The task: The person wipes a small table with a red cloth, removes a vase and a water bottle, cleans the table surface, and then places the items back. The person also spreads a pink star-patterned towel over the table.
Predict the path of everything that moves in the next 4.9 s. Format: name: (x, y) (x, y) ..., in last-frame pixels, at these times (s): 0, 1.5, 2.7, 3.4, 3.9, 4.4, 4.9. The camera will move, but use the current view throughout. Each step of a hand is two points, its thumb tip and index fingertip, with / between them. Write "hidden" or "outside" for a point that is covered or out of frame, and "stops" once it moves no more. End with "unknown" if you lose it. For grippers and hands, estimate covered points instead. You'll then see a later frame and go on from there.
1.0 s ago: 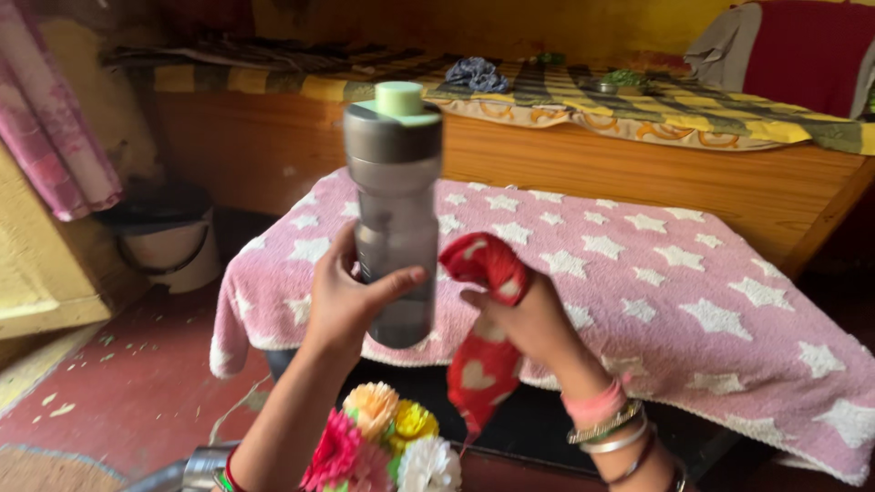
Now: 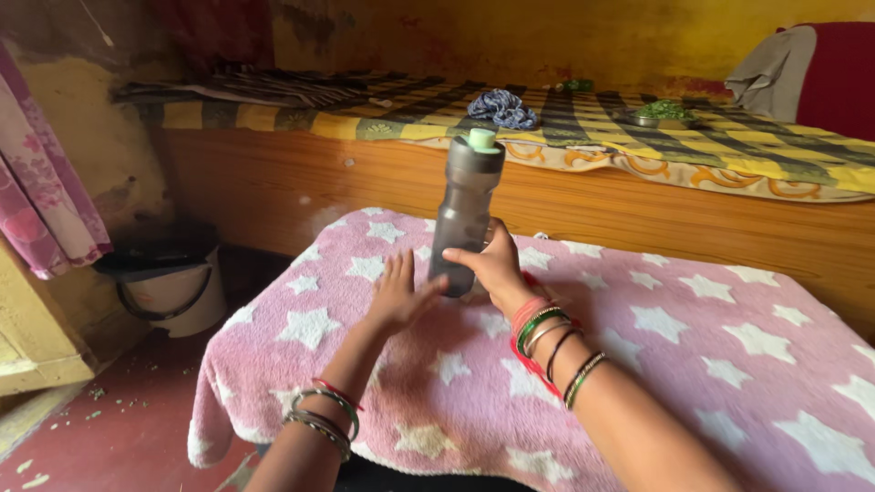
grey water bottle with green cap: (465, 216) (458, 191) (453, 186) (450, 212) stops
red cloth with white hearts: hidden (548, 316) (548, 316) (530, 361) (530, 317) (519, 329) (554, 470)
left hand: (448, 284)/(406, 247) (424, 295)/(414, 276) (453, 330)/(442, 288) (427, 311)/(412, 296) (414, 330)/(404, 334) outside outside
right hand: (448, 254)/(471, 220) (432, 250)/(461, 234) (429, 242)/(460, 225) (482, 304)/(492, 271) (512, 369)/(519, 336) (531, 365)/(543, 358) outside

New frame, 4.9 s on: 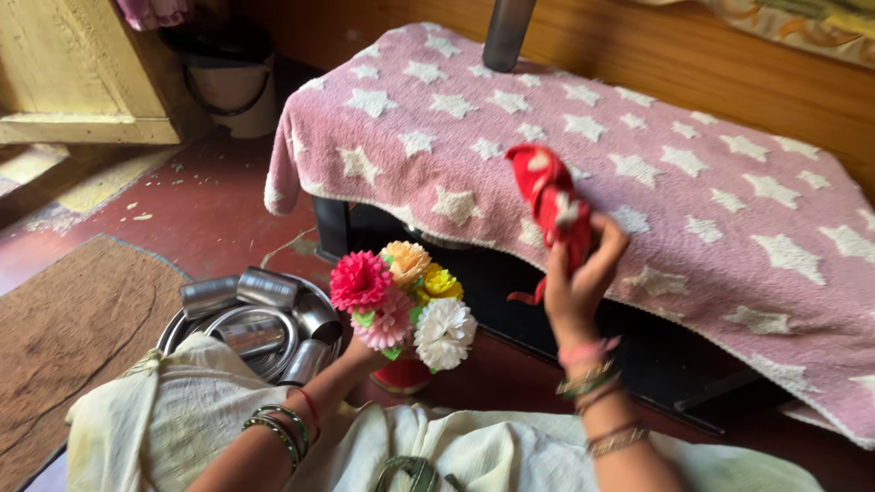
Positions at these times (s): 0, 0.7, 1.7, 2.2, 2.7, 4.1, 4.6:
red cloth with white hearts: (554, 208) (449, 302) (460, 292) (409, 329) (499, 311) (408, 288) (406, 272)
red and gold vase with artificial flowers: (402, 325) (402, 233) (360, 286) (329, 269) (352, 230) (306, 193) (281, 192)
left hand: (414, 352)/(414, 320) (422, 245)/(419, 220) (378, 278)/(373, 256) (348, 267)/(355, 242) (367, 243)/(365, 220) (352, 262)/(328, 210) (336, 253)/(298, 200)
right hand: (561, 241)/(593, 219) (455, 303)/(465, 261) (452, 280)/(432, 263) (418, 315)/(419, 278) (476, 296)/(460, 280) (428, 241)/(424, 213) (412, 277)/(420, 230)

